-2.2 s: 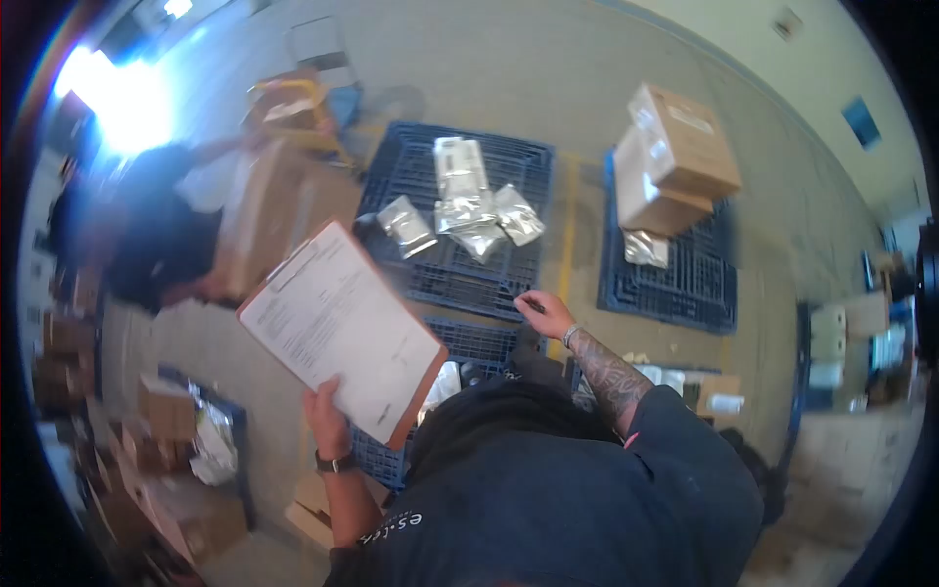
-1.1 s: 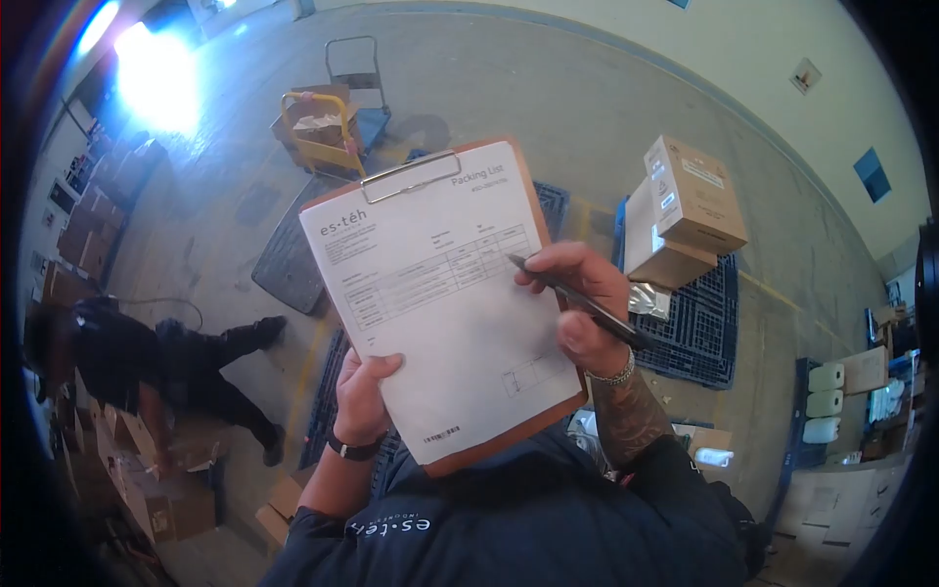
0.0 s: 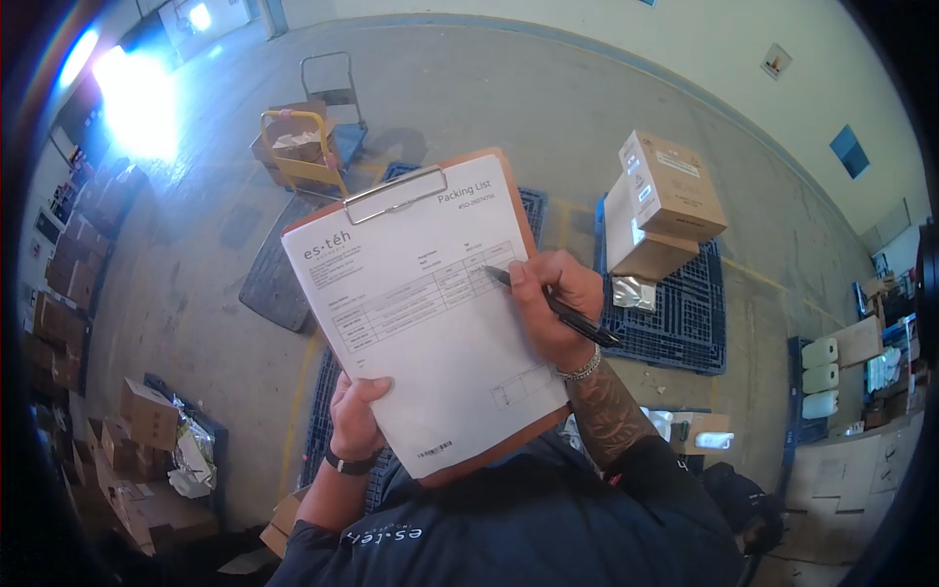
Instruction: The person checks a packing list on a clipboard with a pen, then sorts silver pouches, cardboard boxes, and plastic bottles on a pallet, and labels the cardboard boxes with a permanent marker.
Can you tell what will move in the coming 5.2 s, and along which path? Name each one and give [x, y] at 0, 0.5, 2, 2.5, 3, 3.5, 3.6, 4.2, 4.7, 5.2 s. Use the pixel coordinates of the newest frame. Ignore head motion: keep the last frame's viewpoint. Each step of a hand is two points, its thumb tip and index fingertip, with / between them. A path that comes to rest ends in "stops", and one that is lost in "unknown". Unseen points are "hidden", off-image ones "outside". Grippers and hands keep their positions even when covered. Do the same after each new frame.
brown clipboard with packing list: [427, 314] [425, 317] [435, 330] [431, 330] [428, 328] [439, 357] [452, 353] [463, 327] [446, 344] [326, 514]
black pen: [553, 305] [551, 308] [575, 314] [569, 310] [566, 325] [595, 301] [589, 281] [493, 336] [428, 371] [333, 539]
left hand: [379, 385]/[390, 339] [378, 390]/[391, 340] [384, 400]/[394, 348] [382, 400]/[391, 350] [380, 396]/[393, 350] [428, 376]/[436, 352] [442, 366]/[445, 342] [459, 344]/[452, 335] [434, 377]/[423, 371] [321, 530]/[321, 529]
right hand: [511, 272]/[533, 292] [511, 272]/[530, 293] [542, 275]/[557, 299] [534, 274]/[549, 298] [530, 291]/[550, 309] [580, 271]/[578, 287] [573, 252]/[568, 271] [505, 298]/[506, 294] [455, 389]/[434, 361] [420, 387]/[423, 374]

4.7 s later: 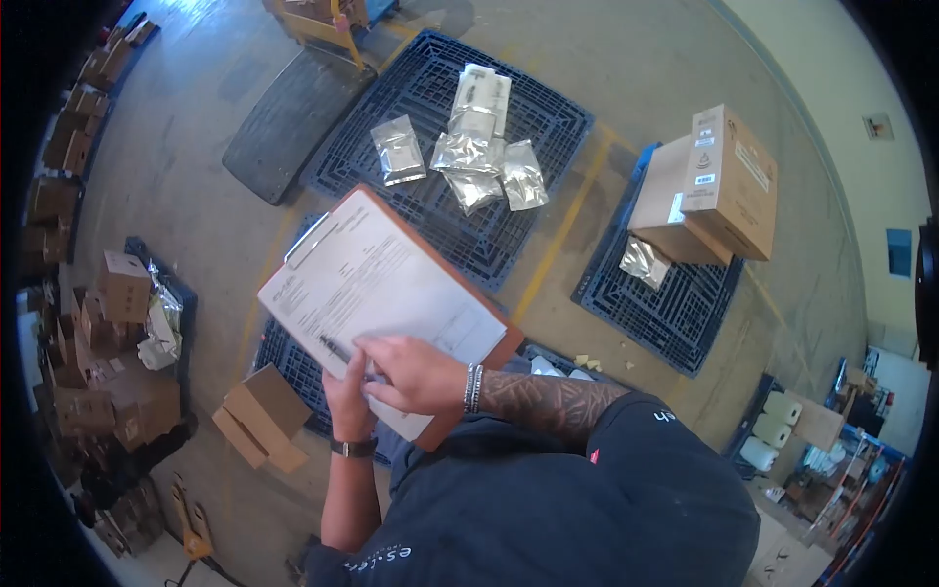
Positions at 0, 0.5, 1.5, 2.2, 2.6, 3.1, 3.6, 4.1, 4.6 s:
brown clipboard with packing list: [386, 311] [258, 421] [304, 408] [305, 405] [336, 385] [437, 342] [470, 331] [499, 284] [438, 225]
black pen: [346, 357] [260, 448] [288, 427] [289, 424] [311, 403] [408, 353] [447, 340] [470, 314] [556, 308]
short bundle of white plastic packs: [373, 337] [373, 337] [377, 347] [369, 335] [436, 334] [619, 306] [636, 286] stops
left hand: [358, 354]/[353, 336] [250, 438]/[252, 435] [281, 416]/[288, 418] [282, 413]/[286, 413] [314, 393]/[311, 391] [418, 340]/[410, 336] [457, 327]/[444, 315] [486, 296]/[480, 287] [373, 232]/[397, 219]
right hand: [371, 386]/[358, 343] [365, 320]/[373, 305] [373, 361]/[379, 358] [362, 346]/[374, 345] [431, 347]/[446, 347] [607, 315]/[620, 319] [572, 312]/[576, 315] [535, 328]/[545, 328] [517, 279]/[519, 271]

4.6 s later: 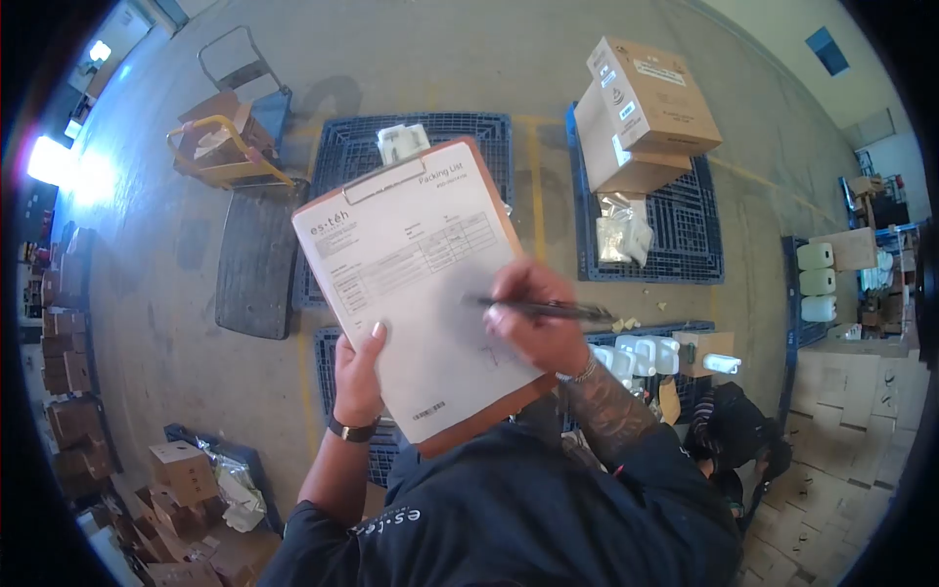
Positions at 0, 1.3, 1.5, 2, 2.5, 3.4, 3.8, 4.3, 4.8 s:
brown clipboard with packing list: [424, 293] [456, 320] [466, 286] [421, 330] [427, 346] [373, 243] [286, 255] [365, 230] [372, 252]
black pen: [540, 308] [611, 318] [639, 284] [571, 293] [564, 289] [349, 274] [279, 282] [358, 246] [357, 260]
large silver foil pouch: [420, 200] [420, 200] [420, 200] [420, 200] [420, 200] [420, 200] [420, 200] [420, 200] [395, 212]
left hand: [379, 325]/[391, 305] [411, 390]/[417, 344] [408, 365]/[402, 332] [372, 418]/[369, 369] [407, 434]/[389, 385] [326, 291]/[341, 282] [269, 268]/[270, 273] [349, 236]/[350, 243] [347, 254]/[353, 263]
right hand: [500, 303]/[498, 296] [574, 279]/[588, 302] [601, 252]/[604, 263] [532, 278]/[539, 283] [512, 282]/[535, 291] [343, 274]/[360, 267] [433, 135]/[439, 136] [435, 164]/[445, 162] [392, 195]/[398, 181]

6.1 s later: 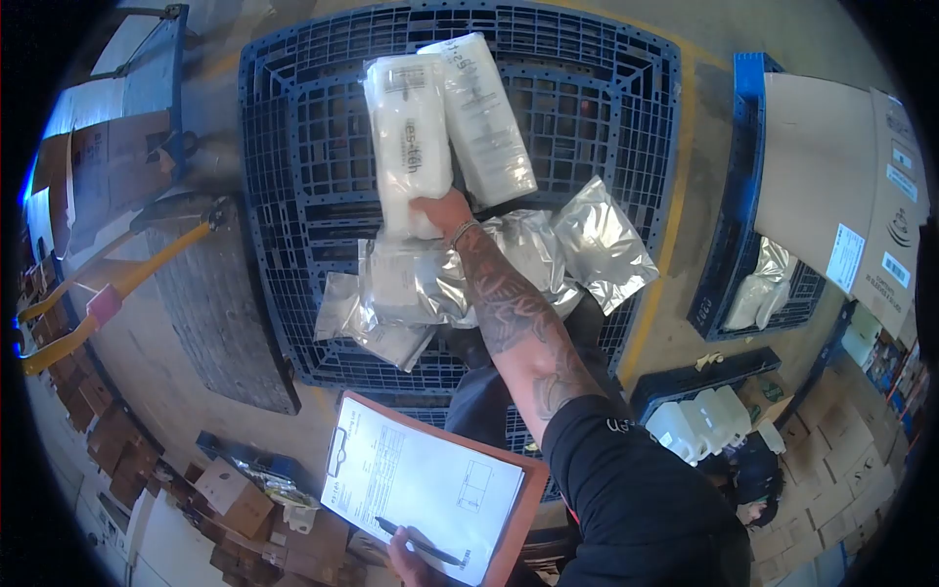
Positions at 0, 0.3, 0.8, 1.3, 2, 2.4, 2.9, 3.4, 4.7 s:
brown clipboard with packing list: [431, 490] [433, 486] [433, 487] [429, 481] [451, 490] [442, 507] [552, 522] [693, 492] [819, 473]
black pen: [418, 542] [420, 540] [419, 539] [415, 532] [430, 531] [411, 548] [515, 575] [677, 550] [803, 525]
long white printed plastic bag packs: [433, 138] [459, 121] [452, 120] [447, 122] [548, 281] [630, 372] [733, 423] [822, 354] [800, 309]
left hand: [395, 533]/[407, 523] [394, 530]/[406, 520] [399, 529]/[411, 529] [391, 525]/[403, 520] [423, 522]/[420, 506] [411, 548]/[396, 514] [537, 577]/[498, 536] [704, 537]/[673, 513] [818, 510]/[824, 483]
right hand: [410, 197]/[420, 189] [487, 176]/[511, 153] [479, 180]/[527, 168] [468, 179]/[496, 165] [570, 347]/[572, 317] [640, 437]/[639, 407] [746, 456]/[734, 447] [829, 378]/[825, 374] [773, 429]/[762, 430]

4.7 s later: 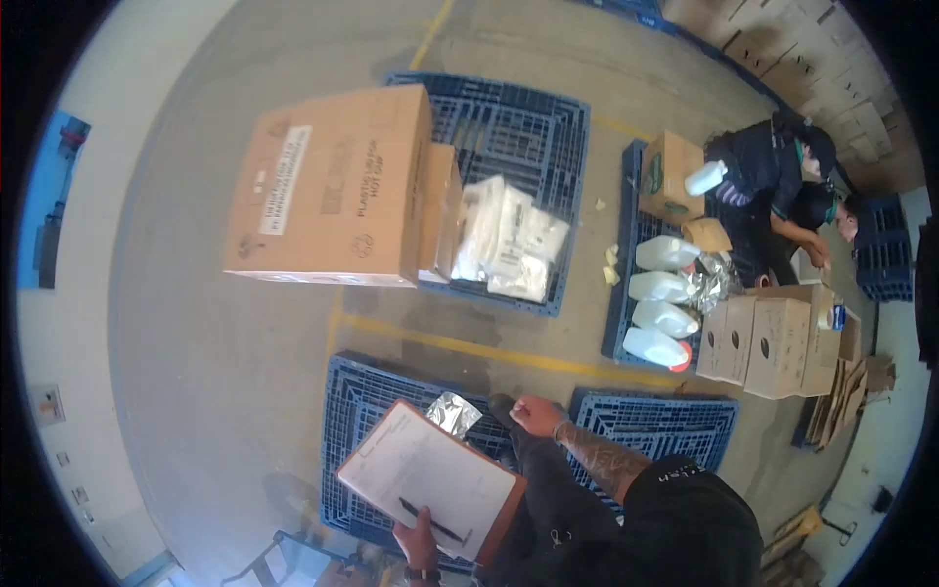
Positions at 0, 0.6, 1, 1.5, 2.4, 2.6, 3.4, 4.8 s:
brown clipboard with packing list: [431, 483] outside outside outside outside outside outside [612, 558]
black pen: [431, 521] outside outside outside outside outside outside [693, 563]
left hand: [426, 510]/[413, 500] outside outside outside unknown
right hand: [512, 406]/[519, 407] outside outside outside outside outside outside [667, 573]/[662, 558]

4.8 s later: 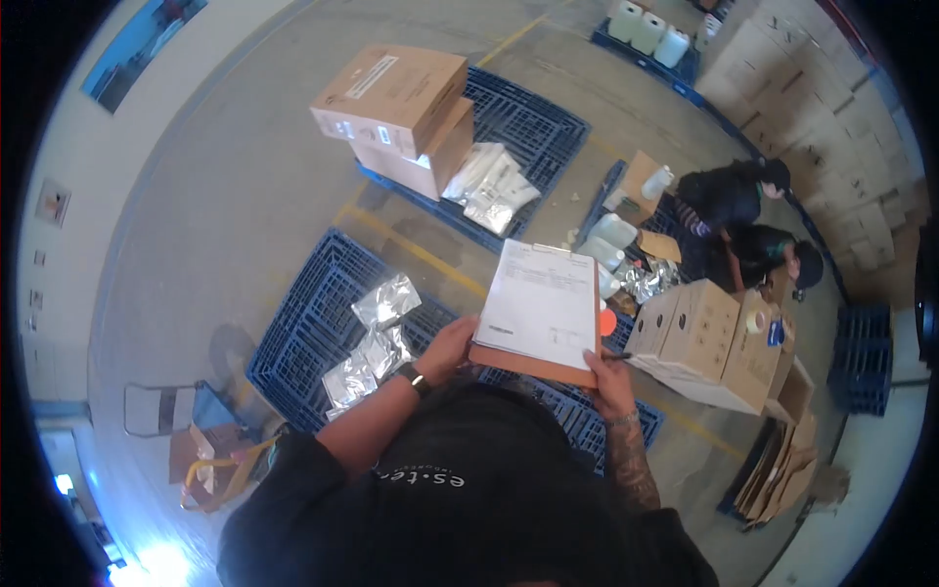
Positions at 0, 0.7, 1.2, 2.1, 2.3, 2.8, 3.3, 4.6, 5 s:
brown clipboard with packing list: [540, 310] [398, 84] [395, 86] hidden hidden hidden hidden hidden hidden
black pen: [613, 355] [466, 165] [409, 105] hidden hidden hidden hidden hidden hidden
left hand: [480, 322]/[491, 324] [318, 377]/[324, 379] [361, 402]/[365, 406] unknown
right hand: [589, 353]/[584, 348] [422, 95]/[425, 102] [412, 121]/[418, 122] [82, 252]/[57, 264] unknown

